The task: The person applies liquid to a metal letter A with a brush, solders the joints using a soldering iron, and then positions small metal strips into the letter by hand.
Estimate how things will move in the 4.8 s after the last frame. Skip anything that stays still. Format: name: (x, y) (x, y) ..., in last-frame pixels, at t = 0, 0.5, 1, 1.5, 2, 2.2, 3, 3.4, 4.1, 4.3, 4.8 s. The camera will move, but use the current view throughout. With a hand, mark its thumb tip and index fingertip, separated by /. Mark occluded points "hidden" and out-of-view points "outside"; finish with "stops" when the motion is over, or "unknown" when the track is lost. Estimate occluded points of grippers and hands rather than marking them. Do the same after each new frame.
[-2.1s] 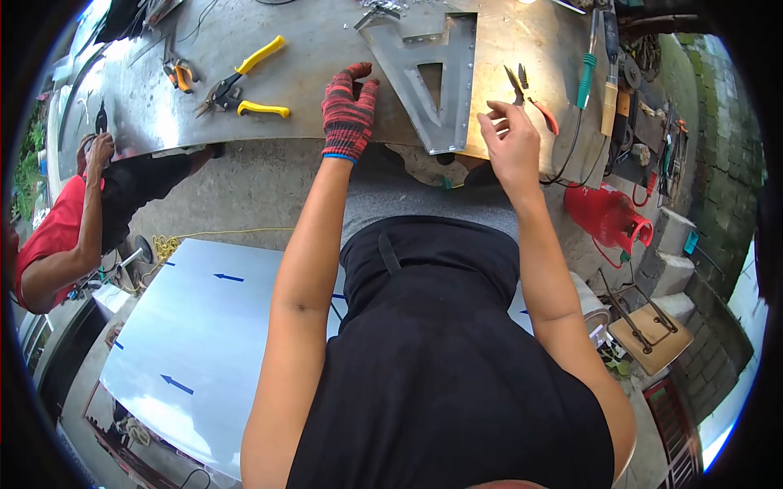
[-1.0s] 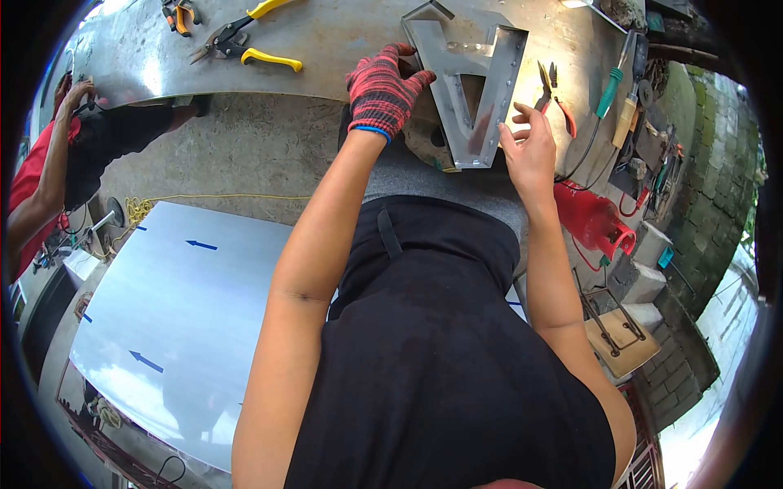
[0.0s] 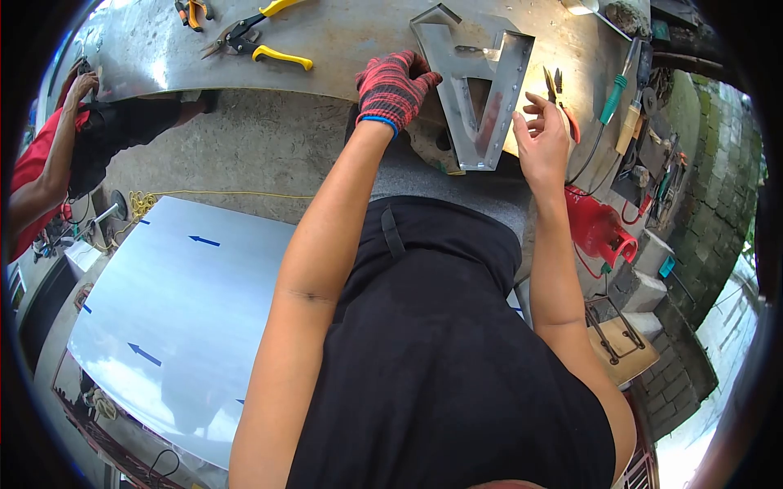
right hand: (515, 115)/(528, 98) (531, 88)/(540, 75) (525, 2)/outside outside outside outside outside outside outside stops

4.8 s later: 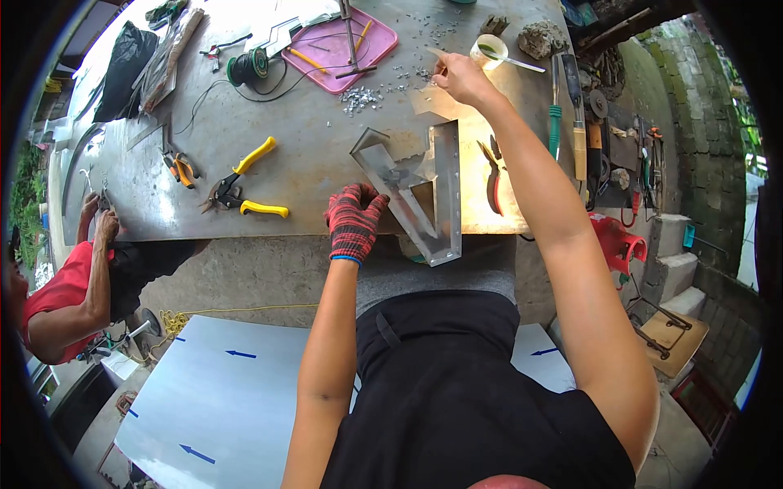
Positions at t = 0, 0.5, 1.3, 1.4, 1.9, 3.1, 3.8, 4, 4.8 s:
right hand: (436, 78)/(439, 73) (436, 76)/(434, 71) (426, 79)/(428, 73) (426, 79)/(429, 73) (434, 77)/(437, 72) (423, 76)/(429, 70) (397, 200)/(396, 193) (401, 206)/(398, 197) (437, 169)/(442, 160)

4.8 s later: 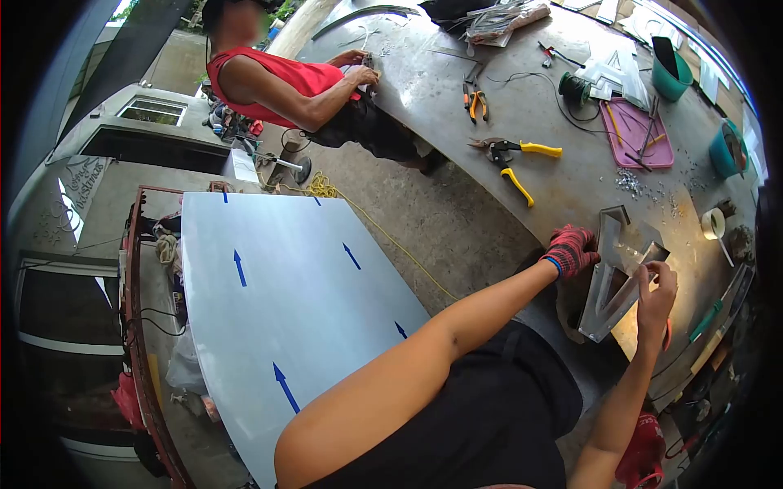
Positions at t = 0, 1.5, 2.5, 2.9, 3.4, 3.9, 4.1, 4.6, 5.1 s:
thin metal-handled brush: (724, 248) (724, 248) (721, 240) (730, 282) (620, 281) (612, 283) (610, 282) (613, 274) (621, 273)
right hand: (644, 269)/(650, 267) (705, 302)/(710, 302) (729, 251)/(729, 252) (731, 277)/(727, 274) (640, 290)/(639, 287) (628, 289)/(629, 287) (628, 289)/(628, 287) (640, 281)/(642, 280) (630, 286)/(632, 283)

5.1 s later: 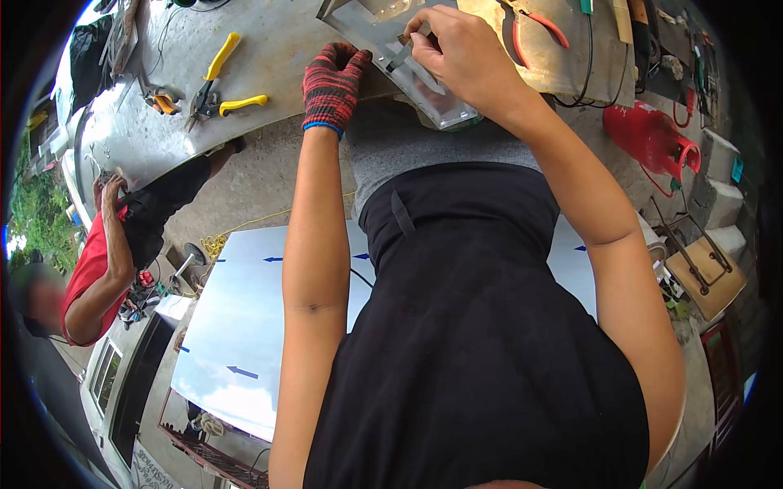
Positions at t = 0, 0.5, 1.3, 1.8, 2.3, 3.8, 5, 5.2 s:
thin metal-handled brush: (410, 34) outside outside outside hidden hidden hidden hidden
wooden-handled soldering iron: (620, 12) (620, 12) (620, 12) outside (613, 28) (451, 130) (480, 106) (484, 102)
right hand: (416, 38)/(419, 31) outside outside (604, 0)/(619, 0) (613, 69)/(621, 55) (545, 148)/(535, 104) (549, 139)/(541, 96) (549, 140)/(541, 96)

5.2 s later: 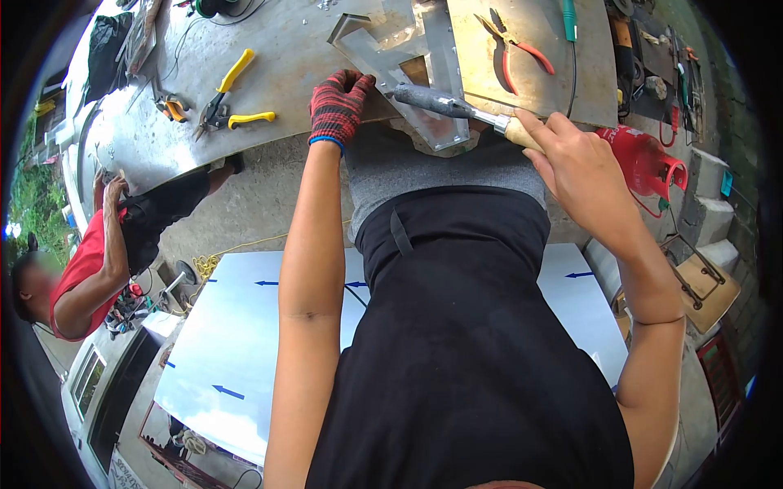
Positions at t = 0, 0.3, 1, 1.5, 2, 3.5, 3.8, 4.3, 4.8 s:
wooden-handled soldering iron: (475, 114) (476, 113) (477, 112) (475, 111) (613, 5) outside stops
left hand: (372, 78)/(359, 80) (372, 79)/(359, 81) (371, 78)/(358, 81) (371, 79)/(359, 81) (367, 80)/(358, 81) (372, 75)/(362, 78) (354, 62)/(346, 66) (355, 61)/(343, 61) (357, 60)/(337, 57)
right hand: (535, 154)/(527, 114) (535, 152)/(527, 113) (537, 151)/(528, 112) (535, 150)/(528, 112) (628, 62)/(635, 47) (501, 43)/(501, 24) (467, 62)/(461, 46) (436, 63)/(428, 47) (402, 102)/(389, 85)

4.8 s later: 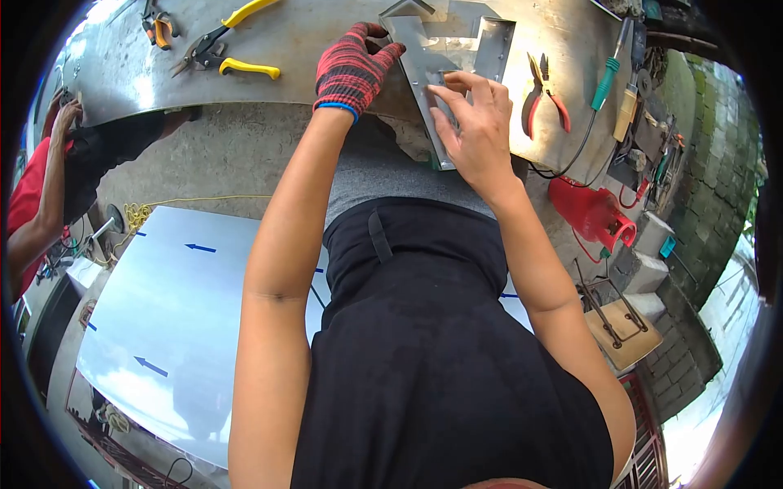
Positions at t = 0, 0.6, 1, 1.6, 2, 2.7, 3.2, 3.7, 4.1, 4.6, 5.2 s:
metal letter A: (450, 73) (450, 73) (451, 73) (450, 74) (452, 75) (448, 79) (448, 75) (447, 74) (442, 80) (433, 77) (434, 77)
thin metal-handled brush: hidden hidden hidden hidden hidden hidden hidden (578, 22) (470, 57) (450, 70) (457, 80)
left hand: (403, 48)/(377, 34) (404, 50)/(381, 43) (404, 51)/(384, 47) (406, 52)/(383, 45) (404, 51)/(382, 46) (403, 50)/(386, 50) (399, 52)/(380, 51) stops
right hand: (440, 115)/(437, 92) (430, 79)/(411, 68) (434, 77)/(414, 66) (432, 77)/(412, 69) (434, 78)/(411, 68) (583, 24)/(584, 22) outside (602, 26)/(592, 24) (470, 55)/(467, 50) (466, 59)/(462, 58) (472, 68)/(469, 65)

